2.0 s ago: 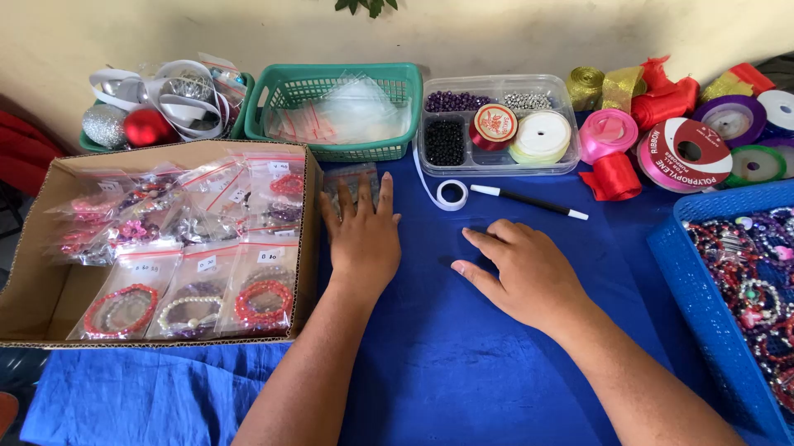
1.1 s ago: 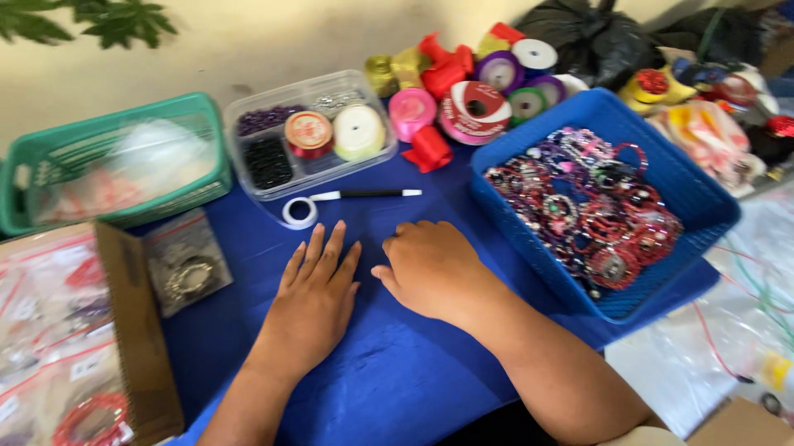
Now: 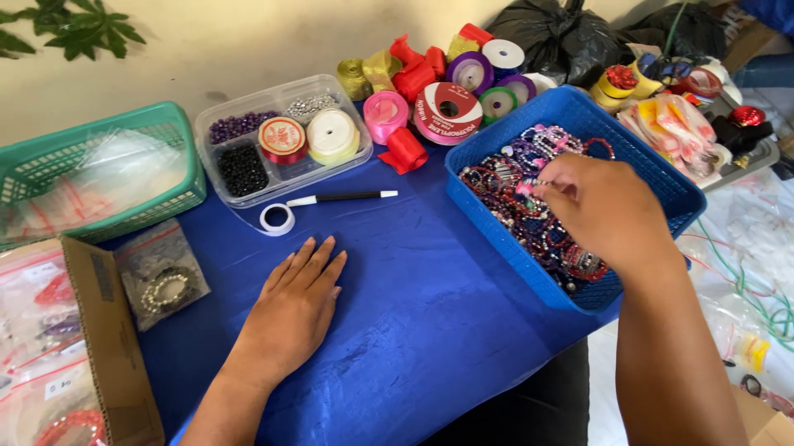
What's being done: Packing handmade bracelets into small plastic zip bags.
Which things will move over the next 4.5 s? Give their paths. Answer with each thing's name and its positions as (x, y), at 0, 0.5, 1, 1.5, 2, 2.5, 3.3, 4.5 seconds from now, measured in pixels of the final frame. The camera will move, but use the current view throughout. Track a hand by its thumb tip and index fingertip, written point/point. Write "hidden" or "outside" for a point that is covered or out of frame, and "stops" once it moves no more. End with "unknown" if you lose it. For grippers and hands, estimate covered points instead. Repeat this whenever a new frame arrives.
silver bead bracelet with pink charm: (538, 191) (324, 254) (303, 263) (302, 285) (303, 294) (306, 299) (308, 292) (305, 292)
small clear zip bag: hidden hidden hidden hidden hidden hidden (87, 158) (267, 268)
left hand: (336, 295)/(341, 254) (301, 267)/(316, 257) (288, 264)/(291, 244) (285, 279)/(279, 262) (283, 271)/(280, 262) (126, 201)/(127, 210) (69, 184)/(59, 187) (274, 274)/(273, 269)
right hand: (537, 194)/(542, 190) (323, 244)/(328, 240) (310, 262)/(307, 255) (307, 268)/(305, 260) (307, 291)/(302, 277) (313, 294)/(303, 275) (316, 292)/(306, 271) (308, 269)/(305, 242)

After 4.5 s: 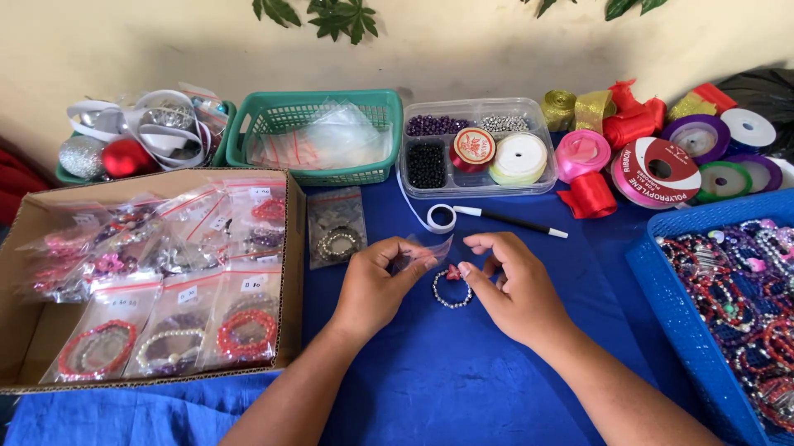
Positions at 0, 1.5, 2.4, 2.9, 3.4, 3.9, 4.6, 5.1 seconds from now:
silver bead bracelet with pink charm: (453, 287) (462, 294) (447, 274) (446, 277) (444, 287) (449, 291) (439, 315) (433, 340)
small clear zip bag: (424, 254) (414, 259) (418, 250) (420, 255) (441, 281) (448, 292) (435, 323) (434, 320)
left hand: (429, 261)/(428, 256) (448, 289)/(441, 279) (439, 281)/(446, 258) (450, 288)/(455, 256) (445, 276)/(455, 261) (438, 271)/(457, 268) (430, 280)/(435, 264) (433, 309)/(440, 283)
right hand: (463, 268)/(467, 244) (466, 280)/(460, 279) (465, 275)/(454, 258) (466, 281)/(461, 268) (462, 288)/(467, 271) (473, 275)/(458, 270) (461, 281)/(464, 263) (446, 317)/(448, 284)

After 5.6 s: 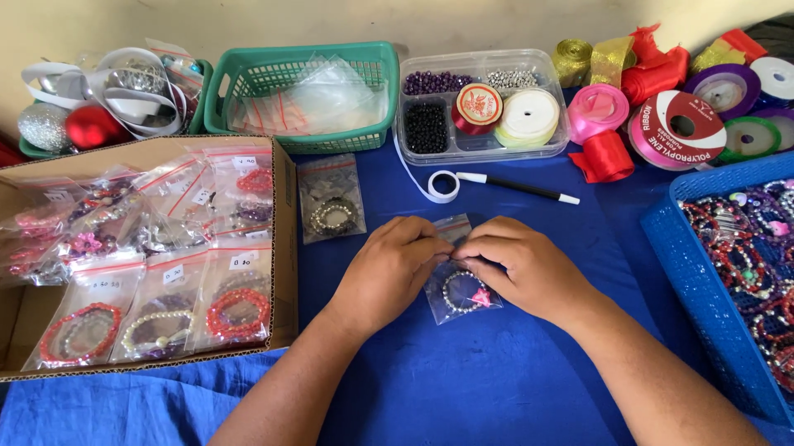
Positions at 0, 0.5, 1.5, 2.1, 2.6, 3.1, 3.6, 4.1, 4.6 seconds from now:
silver bead bracelet with pink charm: (465, 292) (452, 297) (447, 306) (445, 306) (439, 305) (438, 304) (438, 304) (438, 299) (369, 254)
small clear zip bag: (457, 273) (450, 272) (448, 274) (446, 274) (442, 271) (438, 272) (438, 272) (437, 268) (365, 227)
left hand: (437, 265)/(445, 245) (441, 274)/(444, 251) (434, 296)/(433, 234) (434, 293)/(426, 231) (429, 292)/(422, 229) (428, 295)/(413, 229) (426, 294)/(412, 226) (421, 267)/(403, 261) (354, 218)/(339, 226)
right hand: (465, 270)/(462, 256) (462, 277)/(461, 256) (452, 285)/(448, 231) (446, 273)/(441, 234) (436, 264)/(437, 235) (485, 262)/(478, 240) (447, 281)/(459, 251) (446, 290)/(455, 258) (450, 291)/(459, 258)

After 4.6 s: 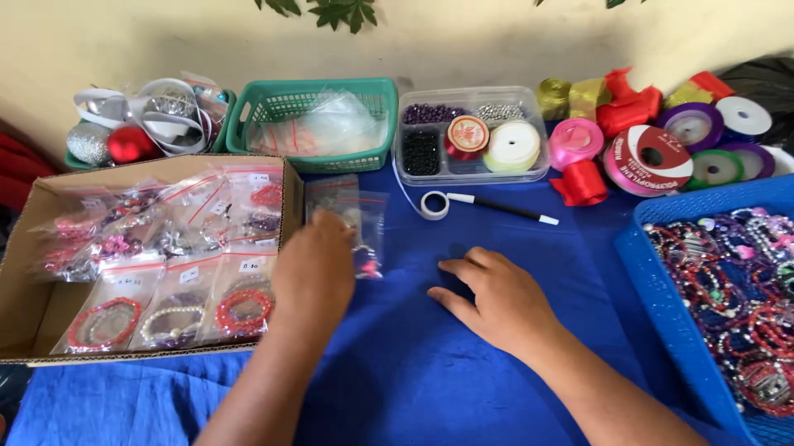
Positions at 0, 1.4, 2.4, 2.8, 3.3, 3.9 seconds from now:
silver bead bracelet with pink charm: (360, 260) (337, 216) (330, 229) stops
small clear zip bag: (357, 235) (338, 206) (328, 214) stops
dark red bead bracelet: hidden hidden hidden hidden (690, 288) (689, 259)
left hand: (348, 226)/(334, 234) (365, 234)/(347, 205) (455, 265)/(454, 254) (459, 271)/(457, 256) stops
right hand: (435, 297)/(445, 268) (443, 299)/(452, 266) (489, 271)/(499, 256) (669, 277)/(662, 265) (696, 294)/(696, 285) (678, 256)/(673, 244)

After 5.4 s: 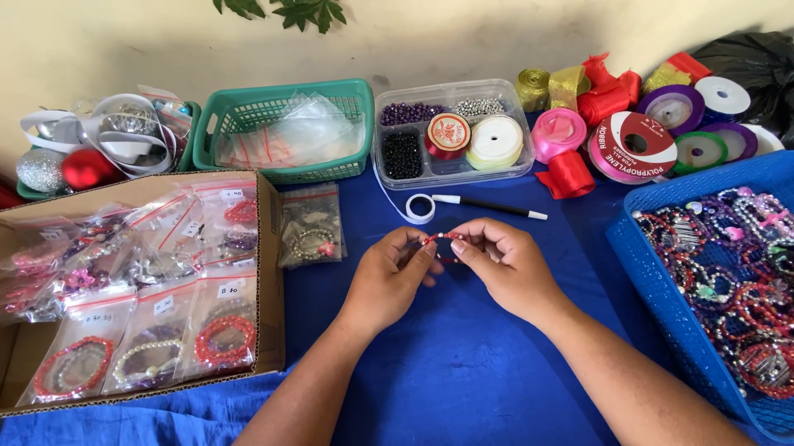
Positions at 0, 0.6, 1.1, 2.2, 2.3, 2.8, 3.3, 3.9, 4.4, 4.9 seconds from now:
dark red bead bracelet: (443, 247) (438, 252) (436, 250) (445, 266) (443, 266) (447, 268) (452, 265) (452, 266) (451, 268) (450, 261)
small clear zip bag: hidden hidden hidden hidden hidden hidden hidden (335, 114) (423, 230) (397, 234)
left hand: (432, 249)/(433, 250) (436, 253)/(434, 237) (448, 259)/(441, 238) (439, 252)/(431, 244) (432, 249)/(422, 238) (295, 143)/(290, 149) (266, 140)/(256, 137) (338, 123)/(338, 114) (420, 242)/(413, 210) (415, 255)/(415, 219)
right hand: (457, 247)/(449, 238) (455, 247)/(448, 240) (461, 245)/(446, 237) (455, 255)/(448, 244) (455, 254)/(450, 244) (456, 263)/(452, 249) (456, 260)/(453, 250) (456, 260)/(452, 248) (454, 255)/(463, 221) (442, 283)/(448, 251)

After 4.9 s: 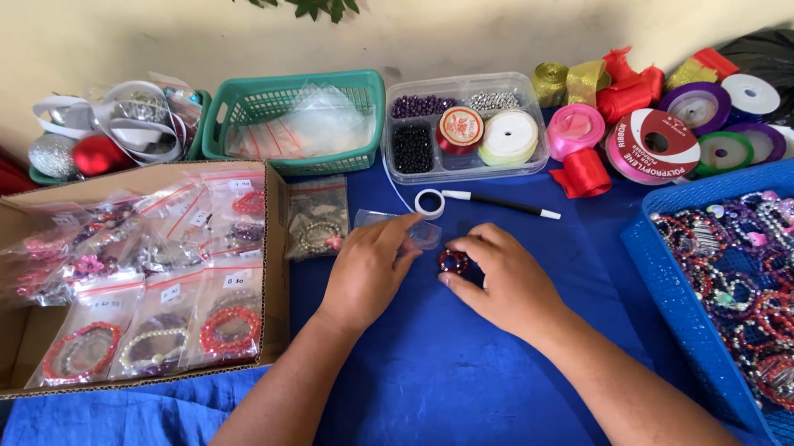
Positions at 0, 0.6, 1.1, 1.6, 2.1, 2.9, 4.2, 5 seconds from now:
dark red bead bracelet: (453, 260) (472, 248) (471, 245) (471, 245) (471, 245) (471, 245) (467, 249) (458, 256)
small clear zip bag: (399, 230) (397, 237) (421, 254) (425, 268) (423, 284) (419, 259) (418, 255) (429, 262)
left hand: (417, 253)/(418, 215) (417, 262)/(417, 247) (422, 267)/(416, 258) (434, 288)/(426, 261) (443, 321)/(430, 250) (439, 290)/(417, 222) (441, 295)/(415, 223) (451, 308)/(422, 233)
right hand: (444, 281)/(451, 250) (461, 264)/(467, 232) (448, 273)/(446, 261) (447, 280)/(438, 266) (447, 309)/(429, 272) (474, 270)/(471, 223) (472, 239)/(473, 223) (477, 274)/(458, 230)

